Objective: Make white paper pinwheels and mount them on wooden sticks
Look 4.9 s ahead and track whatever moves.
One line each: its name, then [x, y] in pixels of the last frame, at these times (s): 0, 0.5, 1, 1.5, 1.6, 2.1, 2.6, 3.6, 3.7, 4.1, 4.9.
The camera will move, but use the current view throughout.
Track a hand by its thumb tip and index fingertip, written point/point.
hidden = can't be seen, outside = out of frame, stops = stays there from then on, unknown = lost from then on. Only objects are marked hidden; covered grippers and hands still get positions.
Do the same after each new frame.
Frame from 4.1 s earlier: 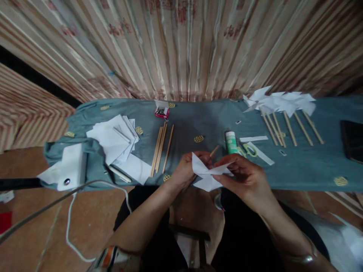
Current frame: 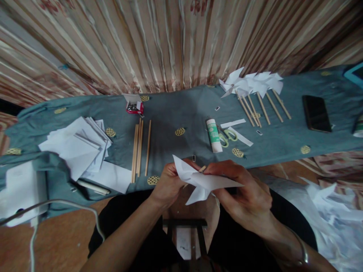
white paper pinwheel: [200, 181] [200, 181] [200, 180] [194, 166] [194, 165] [192, 164] [181, 172] [179, 172] [179, 172] [180, 170] [176, 174]
wooden stick: [187, 184] [188, 185] hidden hidden hidden [179, 188] [174, 218] [182, 216] [182, 218] [180, 213] [180, 212]
left hand: [205, 179]/[198, 174] [206, 179]/[199, 176] [206, 181]/[198, 174] [199, 170]/[194, 166] [198, 170]/[193, 165] [195, 169]/[190, 166] [184, 188]/[186, 188] [183, 189]/[184, 190] [182, 191]/[185, 190] [181, 192]/[185, 190] [181, 187]/[182, 186]
right hand: [215, 181]/[210, 174] [216, 181]/[210, 175] [213, 182]/[211, 176] [198, 166]/[204, 159] [196, 165]/[202, 157] [192, 165]/[195, 151] [180, 174]/[182, 159] [178, 175]/[183, 168] [177, 175]/[182, 168] [179, 173]/[181, 167] [179, 181]/[180, 170]

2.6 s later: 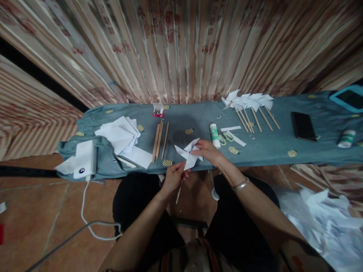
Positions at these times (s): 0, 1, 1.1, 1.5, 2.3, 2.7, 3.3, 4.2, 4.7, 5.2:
white paper pinwheel: [189, 154] [186, 159] [186, 159] [187, 158] [185, 159] [185, 159] [183, 153] [195, 131] [194, 132] [189, 133]
wooden stick: [181, 184] [185, 187] [185, 187] [184, 183] [184, 186] [184, 185] [179, 178] [181, 153] [182, 143] [182, 138]
left hand: [190, 163]/[191, 167] [189, 169]/[190, 171] [188, 169]/[190, 171] [188, 169]/[190, 171] [188, 169]/[188, 169] [188, 169]/[188, 170] [185, 162]/[189, 164] [189, 142]/[191, 146] [188, 140]/[187, 130] [192, 136]/[191, 135]
right hand: [188, 153]/[190, 147] [185, 161]/[190, 156] [185, 161]/[189, 156] [186, 161]/[188, 156] [186, 162]/[188, 157] [184, 157]/[188, 154] [183, 154]/[186, 150] [195, 131]/[199, 133] [194, 132]/[197, 134] [189, 134]/[189, 134]

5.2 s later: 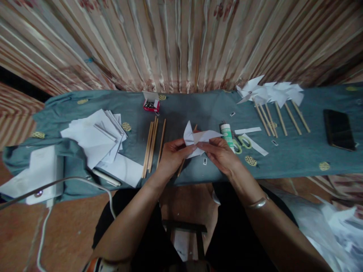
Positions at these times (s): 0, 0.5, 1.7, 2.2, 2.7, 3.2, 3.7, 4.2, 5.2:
left hand: [200, 146]/[197, 143] [197, 144]/[196, 139] [197, 143]/[196, 141] [193, 139]/[191, 137] [196, 141]/[196, 139] [196, 142]/[196, 141] [199, 143]/[197, 140] stops
right hand: [197, 144]/[195, 141] [197, 144]/[195, 141] [197, 143]/[198, 143] [203, 144]/[204, 145] [204, 134]/[206, 143] [197, 139]/[203, 146] [196, 138]/[203, 145] [196, 140]/[200, 145] [195, 141]/[200, 146]

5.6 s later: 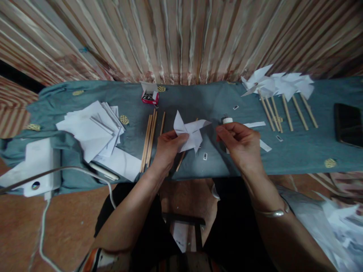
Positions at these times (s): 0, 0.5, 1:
white paper pinwheel: [189, 132] [181, 128] [182, 128]
left hand: [190, 135]/[188, 132] [183, 130]/[181, 128] [184, 130]/[182, 129]
right hand: [214, 127]/[216, 136] [211, 148]/[206, 150] [201, 148]/[197, 149]

